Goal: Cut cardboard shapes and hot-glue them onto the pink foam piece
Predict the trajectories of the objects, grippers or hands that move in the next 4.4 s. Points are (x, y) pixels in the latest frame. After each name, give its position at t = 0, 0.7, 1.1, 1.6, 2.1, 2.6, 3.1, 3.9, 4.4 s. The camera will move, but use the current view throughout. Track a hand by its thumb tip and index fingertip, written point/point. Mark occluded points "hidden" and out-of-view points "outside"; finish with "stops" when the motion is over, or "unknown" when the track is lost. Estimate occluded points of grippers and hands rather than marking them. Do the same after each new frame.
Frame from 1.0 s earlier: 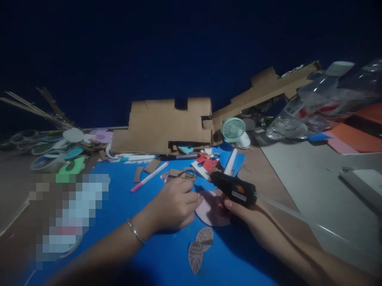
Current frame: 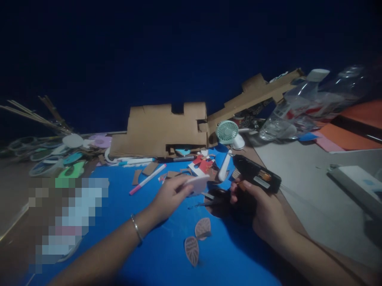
black hot glue gun: (257, 176) (246, 177) (241, 180) (240, 182) (242, 181) (241, 181) (241, 178) (245, 177) (238, 191)
round pink foam piece: (196, 185) (181, 176) (180, 176) (195, 194) (199, 211) hidden hidden hidden (192, 211)
leaf-shaped cardboard cutout: (203, 228) (203, 228) (203, 228) (203, 228) (203, 228) (200, 235) (207, 222) (218, 200) (201, 182)
left hand: (192, 186)/(198, 177) (179, 176)/(179, 165) (180, 175)/(177, 166) (187, 198)/(191, 197) (198, 228)/(200, 222) (202, 242)/(203, 226) (212, 224)/(206, 217) (222, 213)/(218, 187) (203, 190)/(199, 174)
right hand: (242, 179)/(237, 182) (233, 182)/(229, 186) (226, 189)/(225, 191) (227, 190)/(226, 193) (228, 190)/(227, 192) (229, 189)/(227, 192) (229, 185)/(226, 189) (223, 192)/(228, 184) (227, 197)/(225, 208)

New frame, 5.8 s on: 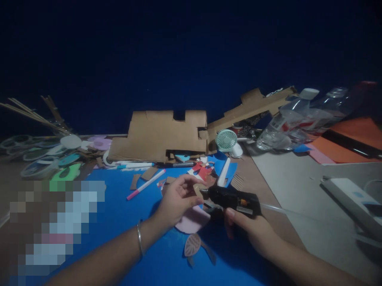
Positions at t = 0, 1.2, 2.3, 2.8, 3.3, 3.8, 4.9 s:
leaf-shaped cardboard cutout: (201, 191) (198, 187) (198, 191) (194, 185) (193, 185) (195, 185) (196, 189)
left hand: (204, 200)/(200, 183) (200, 196)/(196, 179) (202, 198)/(198, 181) (197, 190)/(192, 176) (197, 190)/(192, 176) (198, 191)/(193, 176) (200, 196)/(196, 179)
right hand: (226, 208)/(232, 226) (229, 209)/(225, 220) (229, 204)/(236, 226) (230, 207)/(223, 213) (229, 206)/(222, 211) (231, 204)/(224, 215) (230, 204)/(233, 224)

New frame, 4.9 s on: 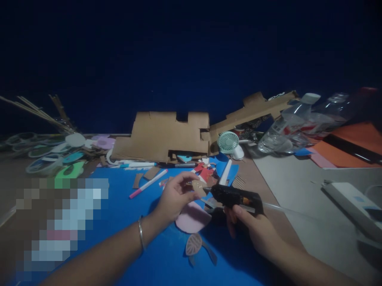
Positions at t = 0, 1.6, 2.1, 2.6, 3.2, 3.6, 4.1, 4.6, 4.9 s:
black hot glue gun: (238, 199) hidden hidden (248, 190) (244, 194) (242, 196) stops
leaf-shaped cardboard cutout: (199, 188) hidden hidden (217, 181) (209, 179) (209, 179) (208, 178) (205, 175) (204, 175)
left hand: (202, 196)/(199, 179) outside outside (224, 196)/(221, 169) (208, 187)/(207, 171) (208, 187)/(207, 170) (207, 187)/(206, 169) (205, 184)/(204, 167) (205, 184)/(203, 166)

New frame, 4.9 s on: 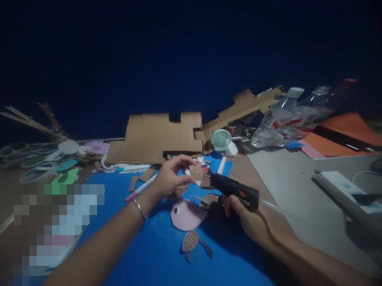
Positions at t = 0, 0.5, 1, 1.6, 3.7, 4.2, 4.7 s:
leaf-shaped cardboard cutout: (196, 173) (191, 166) (193, 192) (195, 223) hidden hidden hidden
left hand: (198, 182)/(195, 165) (192, 173)/(189, 158) (193, 210)/(196, 193) (196, 228)/(199, 217) unknown
right hand: (229, 195)/(229, 215) (227, 196)/(227, 213) (229, 193)/(226, 208) (228, 193)/(221, 200) (227, 196)/(229, 217) stops

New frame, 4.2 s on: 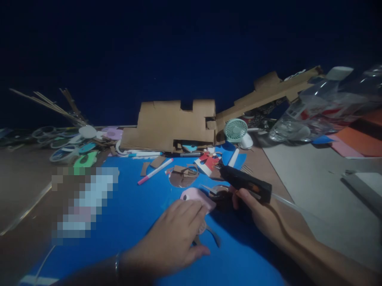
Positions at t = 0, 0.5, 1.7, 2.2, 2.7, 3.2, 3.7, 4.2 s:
black hot glue gun: (246, 184) (246, 184) (246, 184) (246, 183) (246, 183) (237, 197) (231, 203) hidden
round pink foam piece: (197, 199) (197, 200) (189, 195) (185, 199) stops
leaf-shaped cardboard cutout: (202, 228) (202, 228) (202, 228) (202, 228) (196, 226) (194, 186) stops
left hand: (207, 257)/(213, 210) (200, 250)/(208, 209) (188, 206)/(202, 176) (177, 216)/(187, 190) (198, 219)/(199, 223) (188, 194)/(192, 191) (191, 195)/(192, 194) (192, 197)/(192, 193)

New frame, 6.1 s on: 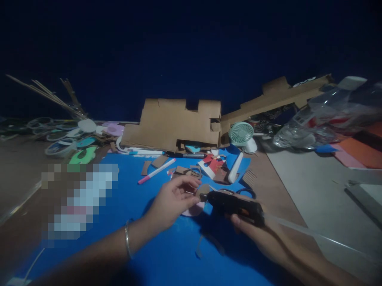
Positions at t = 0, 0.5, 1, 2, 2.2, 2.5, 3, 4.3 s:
leaf-shaped cardboard cutout: (202, 192) (198, 190) (193, 193) (196, 199) (196, 199) (196, 197) (194, 193) (197, 191)
left hand: (201, 199)/(198, 188) (194, 192)/(190, 187) (194, 191)/(191, 190) (193, 195)/(188, 193) (193, 193)/(188, 192) (193, 193)/(187, 191) (191, 189)/(186, 188) (195, 192)/(186, 192)
right hand: (229, 213)/(232, 218) (231, 212)/(237, 222) (231, 213)/(237, 220) (224, 217)/(233, 223) (224, 215)/(231, 220) (226, 215)/(232, 221) (228, 212)/(230, 217) (226, 209)/(225, 209)

